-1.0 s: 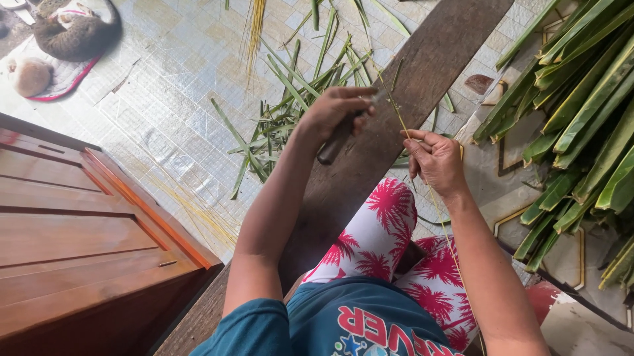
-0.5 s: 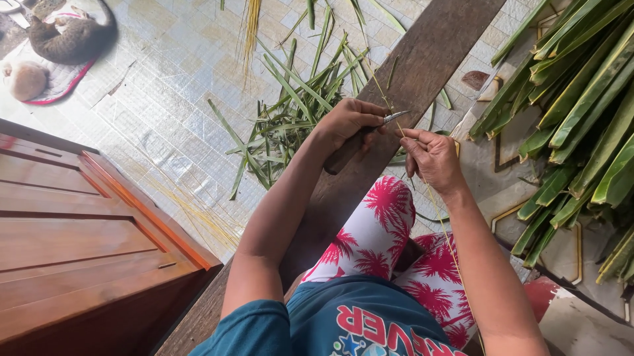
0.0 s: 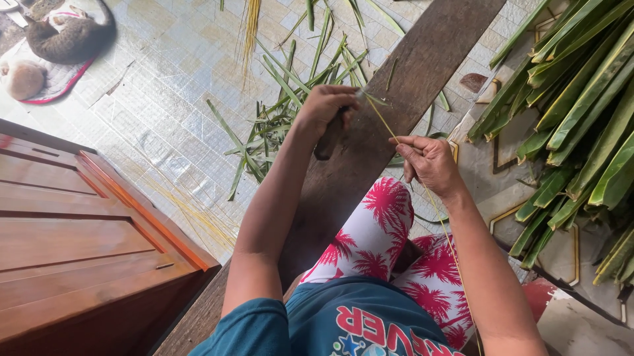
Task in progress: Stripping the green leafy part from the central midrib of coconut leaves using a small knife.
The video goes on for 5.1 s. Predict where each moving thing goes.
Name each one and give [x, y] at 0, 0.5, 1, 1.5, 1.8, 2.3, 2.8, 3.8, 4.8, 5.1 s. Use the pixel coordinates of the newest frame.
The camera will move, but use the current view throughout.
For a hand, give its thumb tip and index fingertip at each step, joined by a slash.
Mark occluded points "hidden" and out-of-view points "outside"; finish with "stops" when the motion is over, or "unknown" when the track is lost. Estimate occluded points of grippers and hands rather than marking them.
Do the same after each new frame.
small knife with dark wooden handle: [339, 119] [332, 114] [363, 137] [338, 121] [327, 116] [335, 128] [354, 132] [301, 115] [289, 138] [294, 140]
left hand: [352, 98]/[354, 90] [343, 84]/[349, 76] [379, 119]/[388, 113] [352, 99]/[359, 93] [340, 92]/[346, 84] [354, 102]/[361, 96] [370, 114]/[377, 109] [303, 96]/[294, 86] [308, 128]/[309, 133] [314, 135]/[311, 137]
right hand: [400, 146]/[394, 140] [406, 139]/[399, 134] [405, 140]/[399, 135] [399, 146]/[393, 140] [397, 151]/[391, 143] [399, 144]/[395, 138] [400, 145]/[397, 138] [397, 151]/[392, 146] [399, 149]/[394, 143] [412, 139]/[405, 132]

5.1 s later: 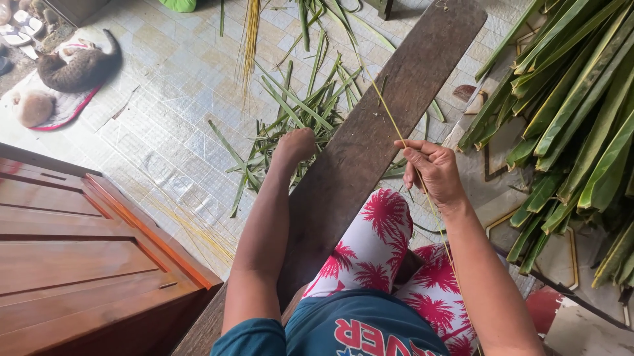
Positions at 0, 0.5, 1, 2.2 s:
small knife with dark wooden handle: [293, 153] [308, 138] [343, 148] [371, 149]
thin yellow coconut leaf midrib: [412, 160] [426, 161] [429, 161] [432, 163]
left hand: [313, 147]/[310, 149] [324, 116]/[332, 105] [355, 128]/[364, 124] [380, 124]/[386, 127]
right hand: [405, 149]/[399, 143] [422, 140]/[411, 134] [425, 139]/[413, 134] [429, 138]/[416, 131]

